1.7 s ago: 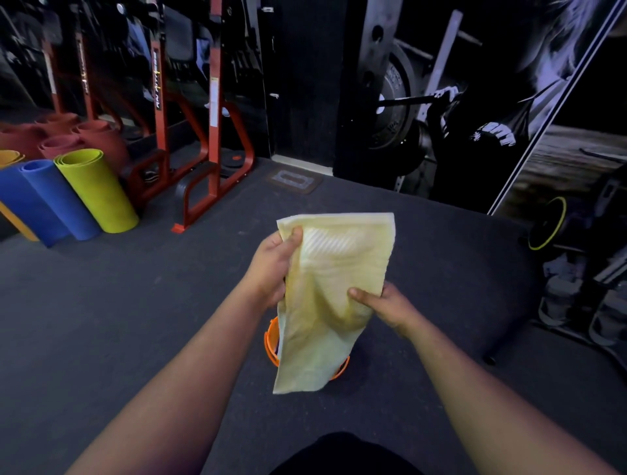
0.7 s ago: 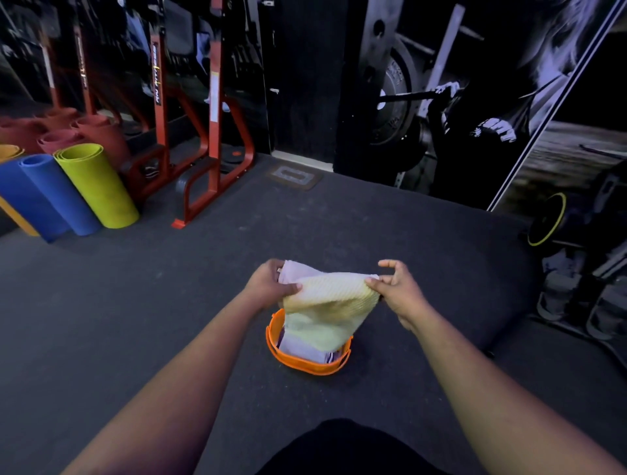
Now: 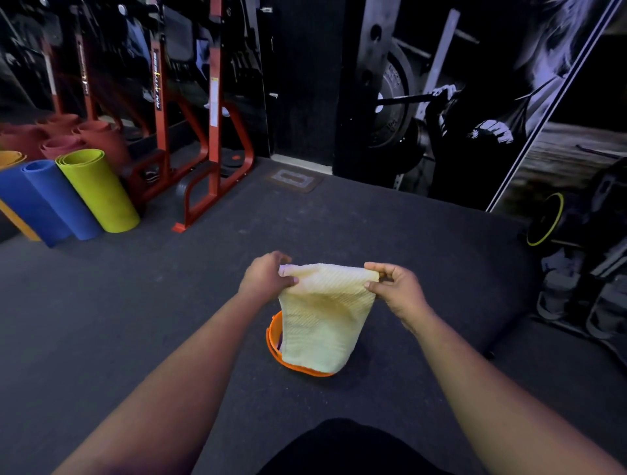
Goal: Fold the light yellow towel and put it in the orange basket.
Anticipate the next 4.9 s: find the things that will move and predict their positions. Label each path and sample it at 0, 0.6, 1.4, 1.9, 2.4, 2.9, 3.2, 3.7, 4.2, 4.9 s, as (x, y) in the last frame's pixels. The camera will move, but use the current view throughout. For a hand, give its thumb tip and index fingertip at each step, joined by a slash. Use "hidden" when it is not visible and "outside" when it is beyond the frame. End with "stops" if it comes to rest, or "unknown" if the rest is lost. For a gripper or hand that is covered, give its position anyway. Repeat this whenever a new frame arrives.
light yellow towel: (324, 313) (326, 310) (300, 303) (296, 317) (301, 319) (309, 320) (308, 325) (310, 326) (313, 332) (313, 337)
left hand: (295, 280)/(287, 261) (301, 277)/(295, 271) (273, 273)/(274, 280) (271, 294)/(259, 273) (285, 315)/(287, 306) (303, 316)/(305, 308) (295, 322)/(300, 315) (289, 336)/(294, 332) (312, 330)/(309, 319) (312, 335)/(310, 323)
right hand: (366, 287)/(366, 268) (370, 276)/(374, 273) (335, 280)/(342, 275) (323, 302)/(335, 275) (329, 325)/(327, 319) (319, 329)/(329, 312) (321, 331)/(325, 327) (324, 336)/(320, 333) (316, 330)/(324, 324) (316, 336)/(324, 329)

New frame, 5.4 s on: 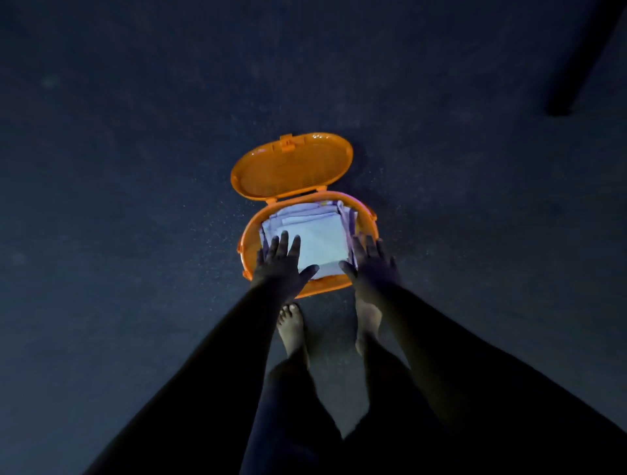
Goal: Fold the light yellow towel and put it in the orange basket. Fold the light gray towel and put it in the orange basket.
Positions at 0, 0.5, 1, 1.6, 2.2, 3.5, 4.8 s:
left hand: (316, 264)/(294, 233) outside/(448, 370) outside outside outside outside outside
right hand: (342, 262)/(357, 235) outside/(565, 465) outside outside outside outside outside

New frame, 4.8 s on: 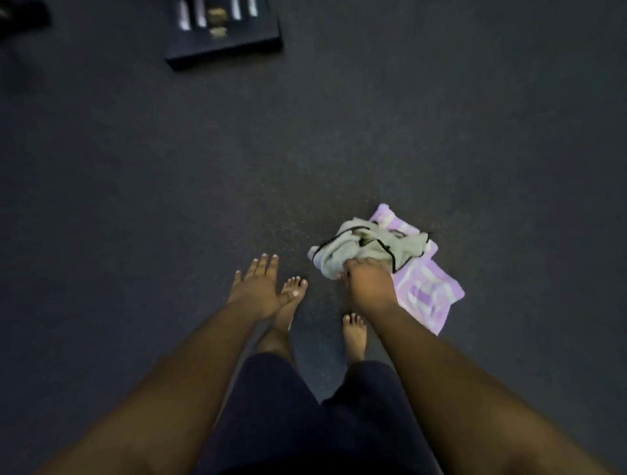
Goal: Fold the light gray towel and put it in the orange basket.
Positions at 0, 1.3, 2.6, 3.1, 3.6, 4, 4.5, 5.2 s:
light gray towel with black trim: (364, 246) outside outside outside outside outside outside outside
left hand: (297, 287)/(271, 252) outside outside outside outside outside outside outside
right hand: (345, 274)/(346, 271) outside outside outside outside outside outside outside

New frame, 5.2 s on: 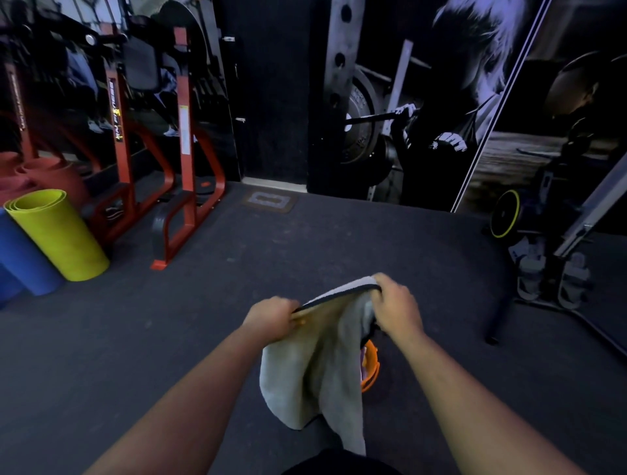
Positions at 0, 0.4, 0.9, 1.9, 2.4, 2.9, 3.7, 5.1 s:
light gray towel with black trim: (318, 357) (347, 369) (349, 347) (333, 366) (335, 366) (327, 361) (340, 322) (361, 303)
left hand: (300, 320)/(295, 316) (324, 298)/(310, 306) (286, 308)/(283, 320) (311, 292)/(319, 293) (333, 313)/(338, 299) (297, 284)/(304, 275) (322, 262)/(316, 246) (341, 237)/(343, 226)
right hand: (376, 292)/(372, 287) (335, 325)/(344, 282) (367, 307)/(370, 311) (360, 316)/(349, 301) (336, 296)/(352, 306) (344, 325)/(364, 324) (421, 250)/(429, 245) (421, 249)/(409, 248)

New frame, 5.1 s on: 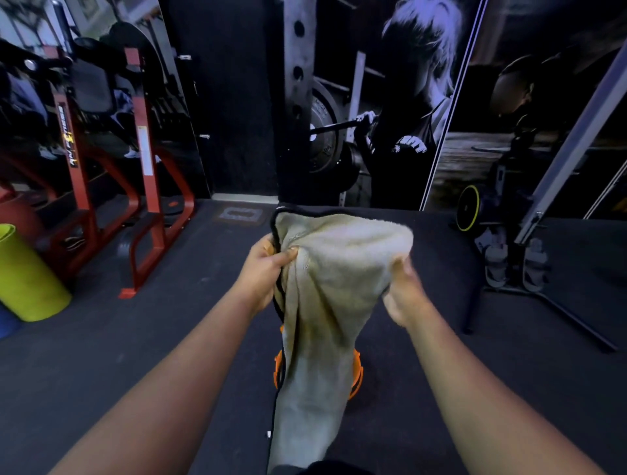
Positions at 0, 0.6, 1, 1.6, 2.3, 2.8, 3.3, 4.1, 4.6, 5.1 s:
light gray towel with black trim: (323, 313) (314, 339) (331, 324) (326, 317) (321, 320) (329, 325) (321, 308) (317, 326) (320, 320) (302, 310)
left hand: (298, 249)/(299, 239) (283, 271)/(285, 266) (289, 254)/(296, 252) (292, 265)/(296, 266) (284, 265)/(290, 271) (281, 260)/(281, 267) (271, 248)/(268, 260) (270, 285)/(263, 270) (269, 270)/(260, 272) (276, 286)/(273, 273)
right hand: (374, 254)/(366, 253) (358, 264)/(353, 262) (367, 269)/(357, 272) (377, 242)/(370, 245) (374, 261)/(365, 264) (370, 262)/(364, 263) (373, 258)/(369, 257) (367, 278)/(368, 258) (371, 262)/(375, 259) (355, 278)/(351, 274)

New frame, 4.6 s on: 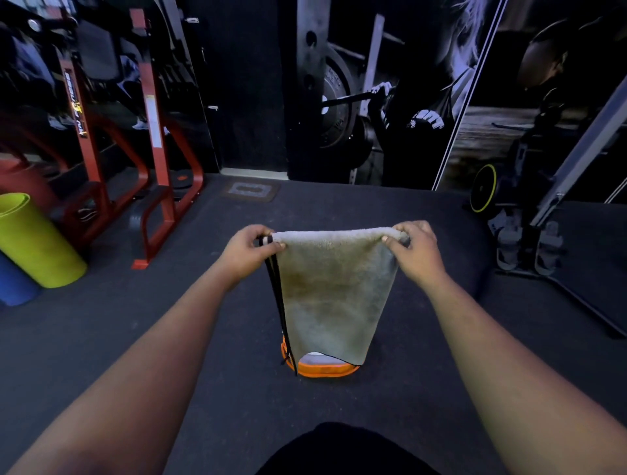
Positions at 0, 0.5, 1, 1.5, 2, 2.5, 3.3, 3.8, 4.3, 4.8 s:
light gray towel with black trim: (331, 292) (314, 281) (311, 297) (276, 297) (292, 309) (287, 303) (293, 305) (296, 274) (305, 295) (308, 305)
left hand: (281, 241)/(272, 243) (289, 256)/(286, 245) (266, 262)/(273, 259) (232, 233)/(240, 241) (232, 257)/(236, 262) (242, 265)/(227, 239) (243, 270)/(226, 239) (244, 249)/(233, 233) (259, 278)/(258, 245) (255, 297)/(255, 288)
right hand: (386, 236)/(390, 234) (368, 251)/(365, 247) (363, 260)/(363, 257) (342, 279)/(339, 268) (347, 249)/(353, 247) (347, 265)/(342, 251) (350, 276)/(379, 242) (366, 253)/(386, 236) (354, 279)/(362, 248) (358, 293)/(358, 284)

